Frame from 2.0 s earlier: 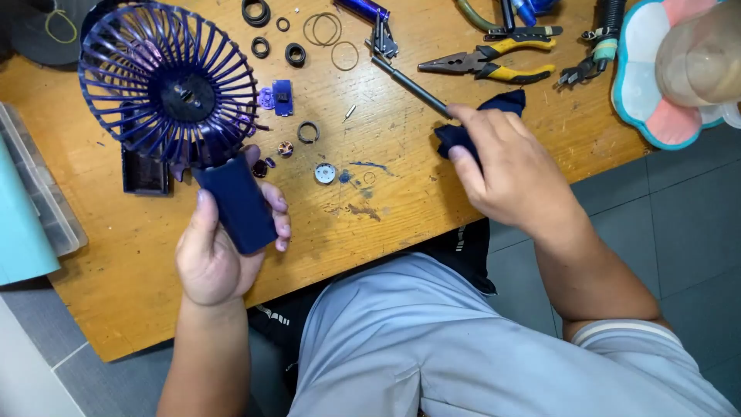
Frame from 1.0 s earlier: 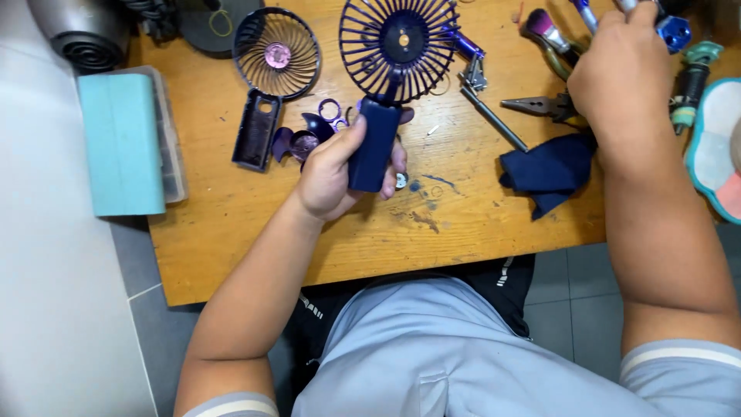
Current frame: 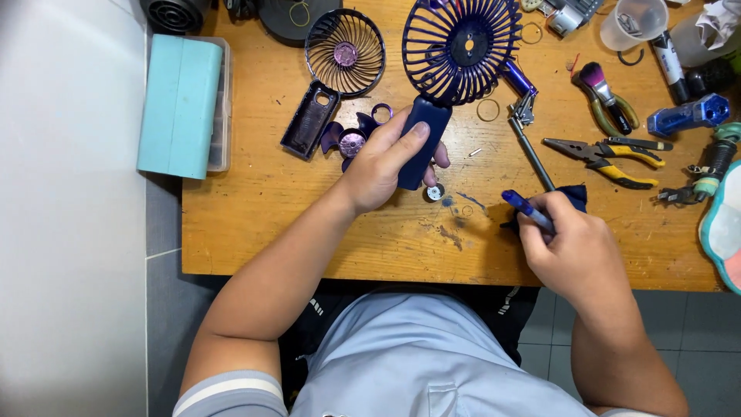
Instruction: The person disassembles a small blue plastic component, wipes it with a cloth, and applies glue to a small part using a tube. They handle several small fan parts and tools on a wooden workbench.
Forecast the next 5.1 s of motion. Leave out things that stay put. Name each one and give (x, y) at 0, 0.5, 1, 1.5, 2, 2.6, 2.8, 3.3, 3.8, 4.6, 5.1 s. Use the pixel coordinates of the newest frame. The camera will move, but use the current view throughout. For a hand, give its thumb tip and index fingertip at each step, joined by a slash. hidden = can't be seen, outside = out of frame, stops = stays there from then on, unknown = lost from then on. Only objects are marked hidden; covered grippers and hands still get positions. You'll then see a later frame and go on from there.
blue handheld fan body with grille: (446, 90) (394, 87) (406, 90) (418, 95) (419, 98) (422, 98) (419, 96) (419, 96) (419, 95) (381, 94) (386, 89)
dark blue cloth: (558, 206) (546, 209) (562, 196) (529, 209) (518, 215) (537, 227) (562, 215) (562, 215) (562, 215) (485, 222) (503, 222)
blue-gray marker pen: (535, 215) (439, 235) (488, 211) (476, 215) (537, 193) (529, 200) (520, 189) (548, 126) (541, 96) (495, 197) (485, 138)
blue marker cap: (516, 202) (419, 236) (468, 207) (464, 207) (524, 178) (513, 184) (505, 173) (535, 108) (525, 82) (478, 185) (466, 125)
round silver motor housing: (433, 192) (433, 193) (449, 165) stops
dark gray screwdriver handle: (533, 154) (533, 154) (533, 154) (533, 154) (533, 154) (533, 154) (515, 144) (530, 143) (530, 143) (530, 143) (493, 108)
left hand: (425, 128)/(443, 122) (400, 109)/(410, 96) (409, 115)/(419, 98) (420, 125)/(432, 109) (420, 126)/(433, 110) (421, 128)/(432, 114) (420, 124)/(429, 112) (420, 127)/(428, 112) (420, 125)/(429, 112) (379, 93)/(390, 81) (386, 98)/(397, 86)
right hand: (527, 224)/(534, 213) (454, 227)/(428, 202) (491, 196)/(482, 177) (474, 218)/(466, 209) (526, 191)/(523, 183) (529, 205)/(525, 187) (513, 195)/(522, 176) (520, 135)/(548, 157) (535, 106)/(559, 120) (488, 203)/(499, 207) (486, 149)/(497, 154)

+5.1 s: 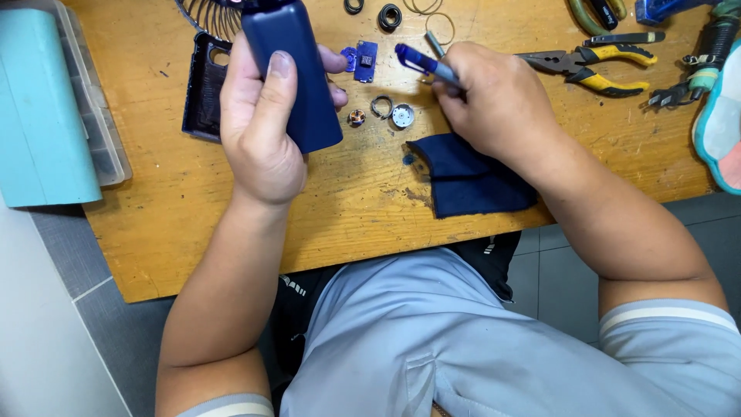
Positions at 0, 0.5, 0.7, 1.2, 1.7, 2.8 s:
blue handheld fan body with grille: (284, 41) (289, 37) (292, 38) (294, 30) (296, 17) (273, 21)
blue-gray marker pen: (440, 72) (475, 31) (491, 40) (457, 2) outside outside
blue marker cap: (415, 58) (454, 16) (474, 21) outside outside outside
dark gray screwdriver handle: (435, 44) (473, 8) (485, 7) hidden hidden hidden
small metal screwdriver bit: (424, 81) (460, 48) (470, 49) hidden hidden hidden
left hand: (284, 57)/(301, 30) (294, 59)/(309, 38) (296, 61)/(313, 38) (302, 60)/(316, 40) (309, 61)/(319, 36) (281, 51)/(297, 27)
right hand: (444, 85)/(457, 90) (475, 50)/(489, 57) (485, 55)/(504, 65) (460, 18)/(479, 13) (416, 13)/(440, 17) (388, 35)/(408, 15)

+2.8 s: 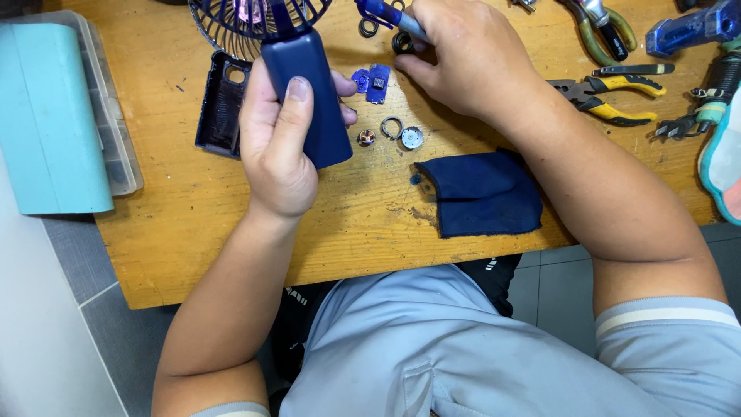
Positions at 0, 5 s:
blue-gray marker pen: (405, 21) (361, 1)
blue marker cap: (377, 8) outside
thick black ring: (403, 43) (365, 25)
right hand: (402, 58)/(423, 41) (369, 29)/(382, 10)

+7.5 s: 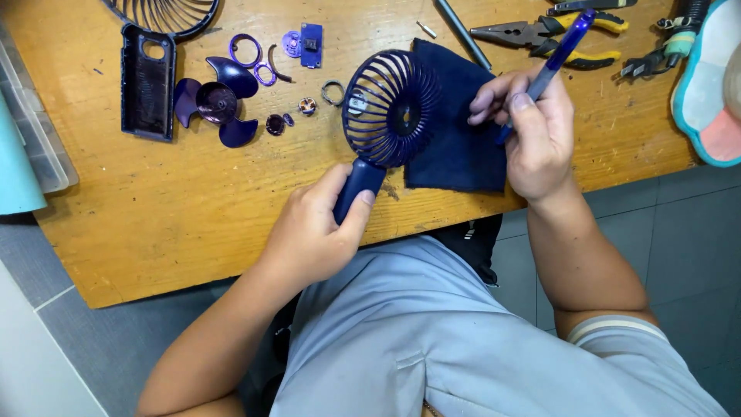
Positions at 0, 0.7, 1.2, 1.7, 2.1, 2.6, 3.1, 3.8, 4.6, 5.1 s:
blue handheld fan body with grille: (382, 133) (197, 83) (99, 95) (8, 107) stops
dark blue cloth: (457, 127) (434, 128) (392, 165) stops
blue-gray marker pen: (544, 79) (498, 140) (450, 128) (434, 140) (391, 149) (381, 158) (382, 177) (356, 96) (341, 140) (220, 67)
blue marker cap: (572, 37) (508, 119) (444, 102) (418, 125) (378, 135) (388, 149) (409, 150) (427, 107) (422, 69) hidden
small blue circuit board: (311, 45) (311, 45) (311, 45) (311, 45) (311, 45) (311, 45) (311, 45) (311, 45) (311, 45) (318, 31)
dark split metal ring: (333, 93) (333, 93) (333, 93) (333, 93) (333, 93) (333, 93) (333, 93) (349, 79) (331, 20) (331, 20)
left hand: (368, 194)/(357, 194) (219, 139)/(195, 108) unknown
right hand: (518, 95)/(507, 101) (459, 143)/(479, 159) (451, 139)/(431, 142) (434, 150)/(426, 138) (403, 166)/(391, 173) (385, 161)/(371, 144) (412, 151)/(399, 136) (427, 114)/(419, 95) (420, 72)/(423, 55) unknown

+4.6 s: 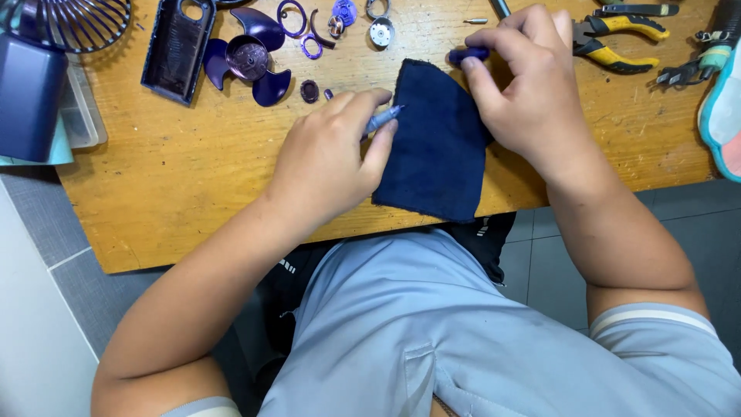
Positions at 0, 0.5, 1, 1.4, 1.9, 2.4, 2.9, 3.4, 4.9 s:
blue-gray marker pen: (380, 119) (273, 29) (307, 49) (323, 56) (319, 57) (334, 77) (338, 78) (340, 83) (297, 42)
blue marker cap: (468, 54) hidden hidden hidden (461, 9) stops
small blue circuit board: (345, 8) outside outside (376, 38) (381, 54) (387, 73) (388, 76) (391, 85) (357, 19)
left hand: (389, 125)/(384, 94) (305, 14)/(317, 18) (346, 43)/(344, 0) (372, 56)/(380, 23) (374, 76)/(377, 32) (381, 91)/(390, 49) (381, 91)/(391, 60) (382, 98)/(397, 67) (343, 36)/(354, 4)

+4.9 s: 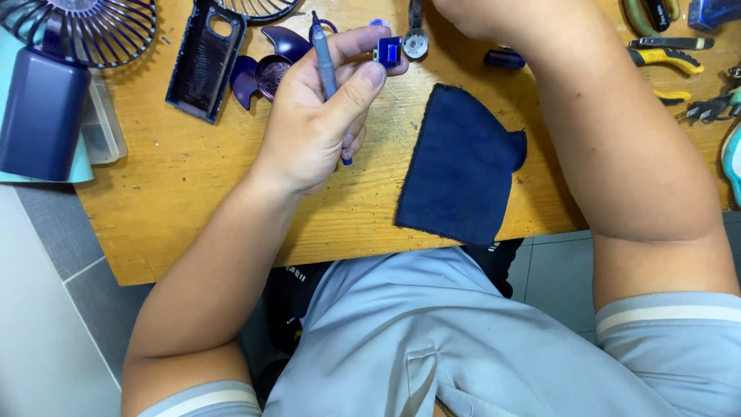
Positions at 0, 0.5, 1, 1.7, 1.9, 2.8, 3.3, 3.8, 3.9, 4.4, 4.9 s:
blue-gray marker pen: (326, 72) (343, 84) (383, 95) (412, 134) (415, 132) (418, 128) (418, 130) (420, 149) (416, 146) (415, 140) (423, 121)
small blue circuit board: (389, 51) (406, 72) (453, 13) stops
left hand: (375, 70)/(386, 35) (394, 90)/(400, 73) (396, 123)/(414, 106) (414, 143)/(401, 160) (415, 140)/(410, 159) (415, 136)/(413, 156) (416, 138)/(416, 157) (422, 158)/(403, 167) (420, 155)/(399, 169) (417, 147)/(412, 173) (413, 140)/(417, 130)

